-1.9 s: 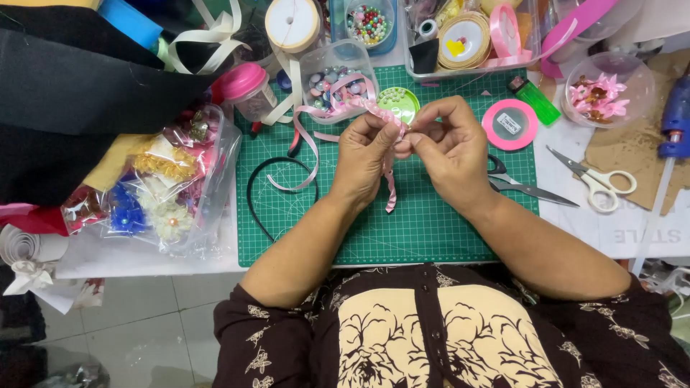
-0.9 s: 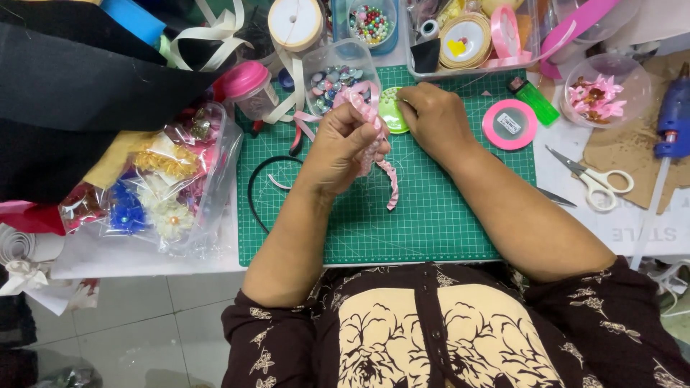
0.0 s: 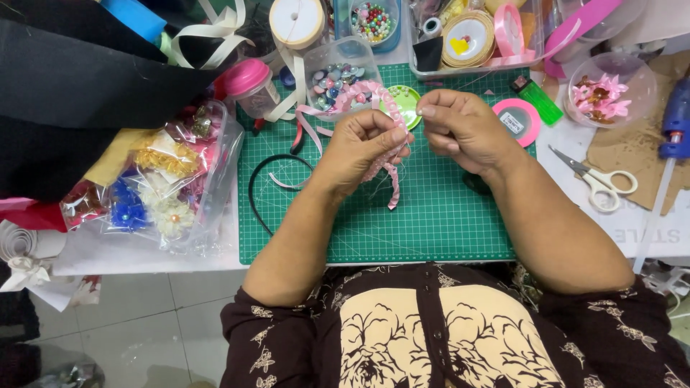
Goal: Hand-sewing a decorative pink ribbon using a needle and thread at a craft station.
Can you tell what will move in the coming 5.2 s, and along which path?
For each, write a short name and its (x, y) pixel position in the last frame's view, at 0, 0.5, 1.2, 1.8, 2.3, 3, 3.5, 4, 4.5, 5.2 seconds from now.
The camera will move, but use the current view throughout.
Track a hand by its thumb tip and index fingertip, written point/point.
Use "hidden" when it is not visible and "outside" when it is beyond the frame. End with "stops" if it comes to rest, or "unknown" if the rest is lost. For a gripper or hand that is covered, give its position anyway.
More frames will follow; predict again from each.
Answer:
pink braided ribbon: (401, 129) (405, 130) (405, 130) (405, 129) (407, 131) (414, 138) (409, 132) stops
sewing needle with white thread: (417, 112) (420, 120) (418, 126) (420, 125) (420, 129) (423, 143) (418, 140) stops
small white pearl bead: (418, 112) (423, 119) (421, 126) (422, 125) (423, 129) (425, 143) (419, 140) (415, 142) hidden hidden
left hand: (405, 130)/(399, 132) (411, 137)/(404, 137) (410, 135)/(406, 137) (411, 137)/(407, 137) (412, 140)/(409, 140) (415, 151)/(412, 149) (413, 143)/(410, 139) (413, 136)/(410, 137) stops
right hand: (422, 109)/(417, 108) (423, 118)/(414, 118) (424, 127)/(416, 123) (425, 124)/(421, 121) (427, 128)/(423, 125) (426, 139)/(424, 142) (424, 137)/(420, 140) (417, 138)/(415, 136) (416, 141)/(413, 138) (419, 143)/(420, 141)

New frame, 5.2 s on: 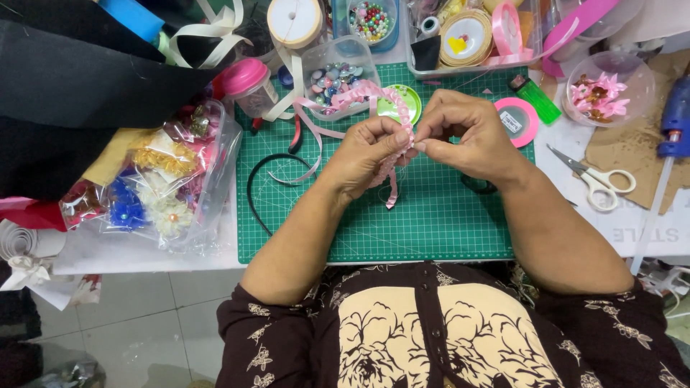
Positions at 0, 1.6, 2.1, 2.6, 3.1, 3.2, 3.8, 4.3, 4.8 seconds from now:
pink braided ribbon: (408, 130) (400, 133) (401, 133) (402, 133) (403, 133) (405, 133) (408, 136) (394, 126) (395, 126)
sewing needle with white thread: (414, 143) (654, 49) (417, 140) (531, 50) (563, 32) (564, 31) (560, 35) (465, 93) (405, 133)
left hand: (408, 133)/(407, 136) (403, 136)/(407, 104) (402, 136)/(405, 105) (404, 137)/(408, 105) (404, 137)/(409, 106) (402, 136)/(409, 104) (404, 141)/(413, 102) (392, 126)/(394, 88) (392, 124)/(388, 90)
right hand: (417, 141)/(417, 140) (661, 18)/(641, 22) (423, 136)/(417, 130) (549, 38)/(542, 46) (584, 19)/(581, 33) (584, 17)/(581, 33) (571, 25)/(571, 34) (485, 84)/(465, 89) (412, 138)/(410, 123)

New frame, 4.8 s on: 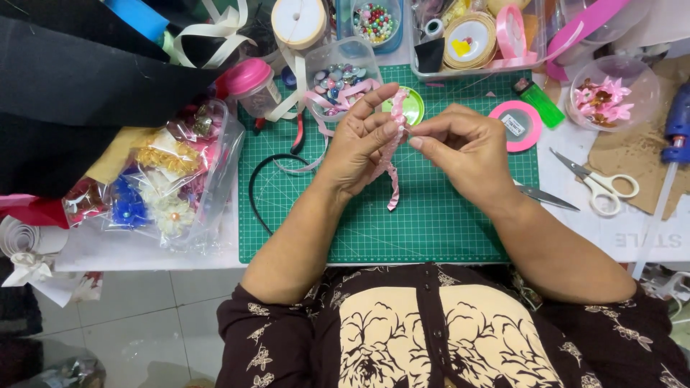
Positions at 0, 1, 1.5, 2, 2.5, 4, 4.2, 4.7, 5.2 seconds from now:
pink braided ribbon: (398, 127) (401, 129) (403, 128) (412, 129) (413, 130) (415, 138) stops
sewing needle with white thread: (408, 134) (408, 135) (409, 134) (418, 130) (419, 124) (608, 26) (569, 46) (477, 91) (536, 53)
left hand: (394, 124)/(391, 91) (398, 127)/(395, 90) (403, 130)/(397, 89) (414, 134)/(403, 87) (424, 141)/(406, 87) (412, 147)/(415, 100) (410, 144)/(412, 99) (411, 148)/(415, 101) (414, 152)/(419, 104)
right hand: (415, 139)/(413, 124) (410, 139)/(409, 127) (409, 141)/(411, 129) (425, 131)/(419, 122) (423, 120)/(417, 123) (619, 42)/(594, 53) (443, 162)/(427, 129) (489, 85)/(485, 90) (550, 41)/(551, 53)

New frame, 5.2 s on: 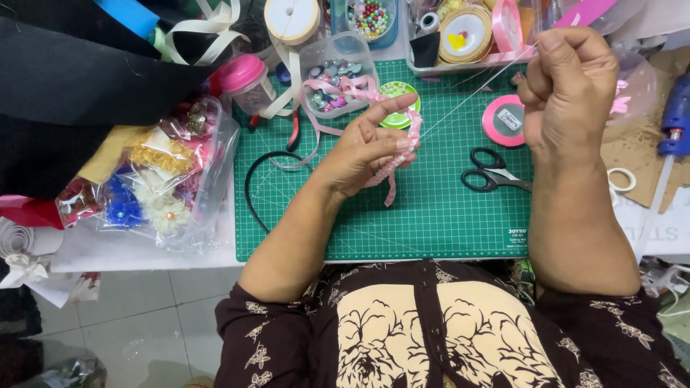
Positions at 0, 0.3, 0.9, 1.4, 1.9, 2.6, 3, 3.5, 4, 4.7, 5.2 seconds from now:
pink braided ribbon: (413, 138) (411, 136) (404, 134) (396, 129) (375, 120) (364, 115) (366, 116) (366, 115) (373, 117) (384, 116) (383, 118)
sewing needle with white thread: (532, 46) (526, 50) (529, 48) (532, 50) (476, 73) (403, 86) (401, 89) (398, 91) (391, 87) (394, 114) (390, 117)
left hand: (410, 147)/(415, 99) (406, 138)/(414, 96) (405, 135)/(404, 87) (397, 131)/(389, 72) (373, 115)/(360, 57) (356, 98)/(350, 58) (360, 102)/(350, 56) (359, 101)/(349, 58) (370, 108)/(357, 61) (381, 110)/(362, 63) (380, 109)/(362, 64)
right hand: (546, 33)/(547, 46) (539, 37)/(542, 48) (544, 35)/(545, 48) (544, 37)/(547, 49) (502, 71)/(487, 69) (408, 88)/(405, 83) (407, 88)/(412, 95) (409, 95)/(412, 96) (403, 91)/(399, 84) (403, 121)/(397, 107) (393, 124)/(393, 109)

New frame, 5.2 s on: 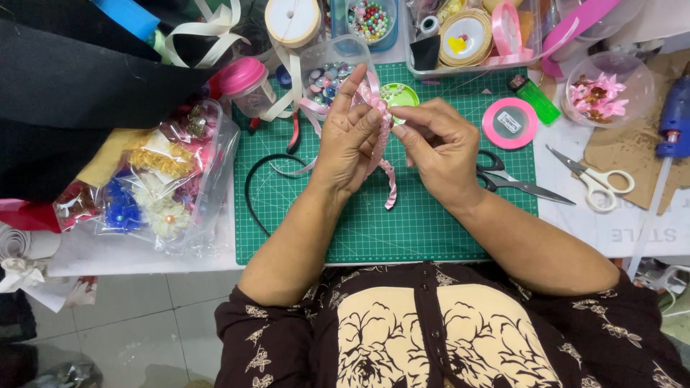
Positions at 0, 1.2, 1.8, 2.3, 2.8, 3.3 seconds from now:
left hand: (381, 111)/(362, 67) (390, 117)/(360, 62) (394, 118)/(352, 56) stops

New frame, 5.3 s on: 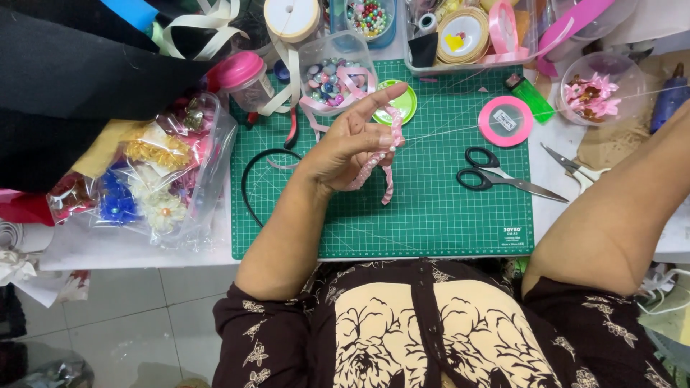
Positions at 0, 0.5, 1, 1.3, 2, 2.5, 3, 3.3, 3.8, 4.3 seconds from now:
pink braided ribbon: (395, 138) (397, 134) (389, 139) (392, 136) (413, 129) (408, 129) (395, 119) (376, 110) (337, 112) (251, 159)
sewing needle with white thread: hidden hidden (421, 121) (429, 110) (451, 96) (442, 106) (438, 125) (430, 108) (393, 101) (376, 107)
left hand: (393, 139)/(403, 89) (398, 138)/(401, 83) (396, 129)/(393, 79) (401, 130)/(399, 80) (395, 118)/(410, 122) (410, 129)/(414, 135) (398, 118)/(400, 121) (378, 107)/(380, 107) (338, 109)/(347, 97) (242, 152)/(243, 139)

